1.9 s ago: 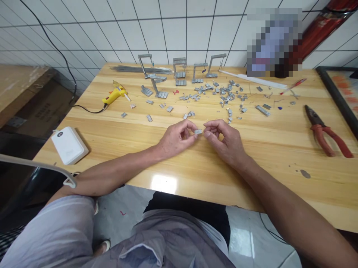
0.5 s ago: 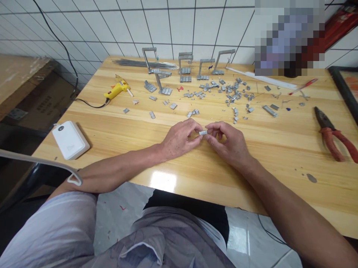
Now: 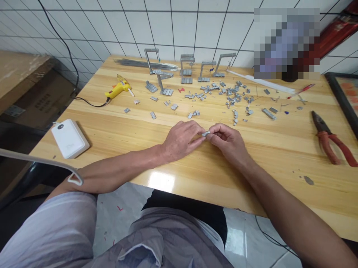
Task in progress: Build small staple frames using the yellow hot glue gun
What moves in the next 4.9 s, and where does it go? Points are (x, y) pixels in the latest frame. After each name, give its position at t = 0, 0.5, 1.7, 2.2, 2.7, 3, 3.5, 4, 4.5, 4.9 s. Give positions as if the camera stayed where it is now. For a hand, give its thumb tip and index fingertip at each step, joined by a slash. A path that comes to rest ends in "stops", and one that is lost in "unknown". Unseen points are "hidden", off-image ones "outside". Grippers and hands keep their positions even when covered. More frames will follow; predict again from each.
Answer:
short silver staple strip: (206, 134) (206, 134) (201, 138) stops
left hand: (207, 136)/(202, 135) (207, 136)/(203, 135) (199, 138)/(201, 138) (199, 138)/(201, 139) (199, 138)/(201, 140) (199, 138)/(201, 140) (198, 137)/(201, 140) (195, 134)/(201, 137) (195, 136)/(201, 139) (192, 126)/(197, 127)
right hand: (202, 135)/(209, 136) (203, 134)/(208, 134) (206, 138)/(204, 139) (207, 138)/(203, 139) (207, 139)/(203, 137) (205, 140)/(202, 142) stops

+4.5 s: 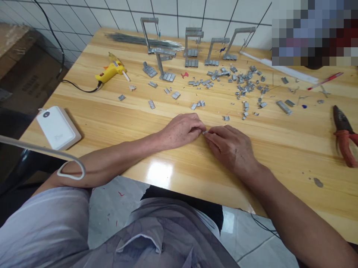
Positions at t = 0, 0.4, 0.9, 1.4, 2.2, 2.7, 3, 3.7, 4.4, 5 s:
left hand: (198, 130)/(205, 134) (196, 119)/(201, 120) (205, 117)/(195, 115) (203, 112)/(195, 115) (206, 119)/(198, 116) (206, 118)/(198, 117) (207, 120)/(200, 116) (210, 110)/(197, 117) (205, 120)/(199, 116) (204, 103)/(193, 113)
right hand: (209, 136)/(205, 140) (208, 136)/(205, 139) (208, 135)/(206, 138) (211, 134)/(207, 134) (212, 132)/(208, 132) stops

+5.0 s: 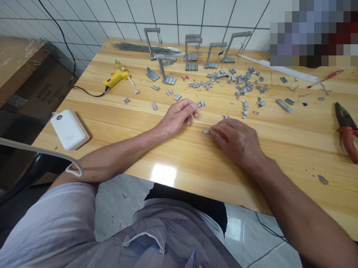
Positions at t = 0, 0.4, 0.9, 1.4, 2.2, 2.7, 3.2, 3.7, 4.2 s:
left hand: (204, 103)/(194, 113) (195, 96)/(186, 103) (194, 107)/(187, 109) (181, 113)/(187, 115) (181, 114)/(183, 118) (182, 114)/(183, 118) (185, 117)/(188, 117) (179, 107)/(181, 109) (135, 89)/(134, 91)

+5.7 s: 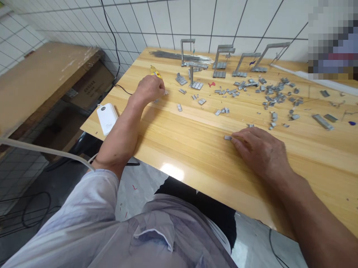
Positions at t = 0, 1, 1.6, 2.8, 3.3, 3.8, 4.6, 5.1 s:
left hand: (162, 92)/(164, 93) (217, 121)/(221, 126) (230, 117)/(232, 121) (249, 116)/(250, 117) (258, 116)/(257, 121) (258, 120)/(258, 121) (258, 126)/(257, 129) (256, 126)/(258, 126)
right hand: (235, 138)/(231, 139) (256, 125)/(248, 123) (274, 120)/(266, 119) (284, 111)/(274, 112) (286, 107)/(276, 111) (297, 103)/(281, 108) (293, 107)/(284, 109) unknown

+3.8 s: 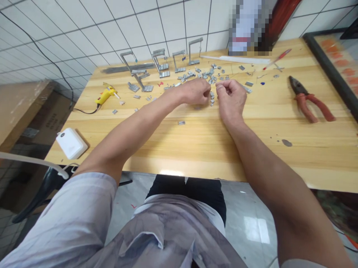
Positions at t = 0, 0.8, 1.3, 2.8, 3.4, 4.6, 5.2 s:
left hand: (203, 102)/(206, 103) (204, 107)/(206, 109) (203, 107)/(206, 107) (197, 112)/(200, 114) (192, 99)/(196, 101) (157, 63)/(153, 66) (111, 94)/(109, 97)

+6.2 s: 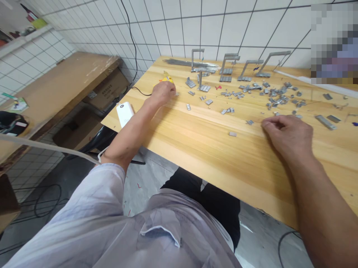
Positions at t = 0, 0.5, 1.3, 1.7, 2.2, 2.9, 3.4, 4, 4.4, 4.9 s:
yellow hot glue gun: (166, 79) (166, 79) (162, 72) (161, 96) (167, 103) (165, 104) (167, 105) stops
left hand: (172, 94)/(174, 96) (168, 85)/(168, 85) (168, 77)/(164, 71) (158, 98)/(160, 95) (162, 106)/(166, 103) (161, 108)/(164, 104) (162, 110)/(166, 104) stops

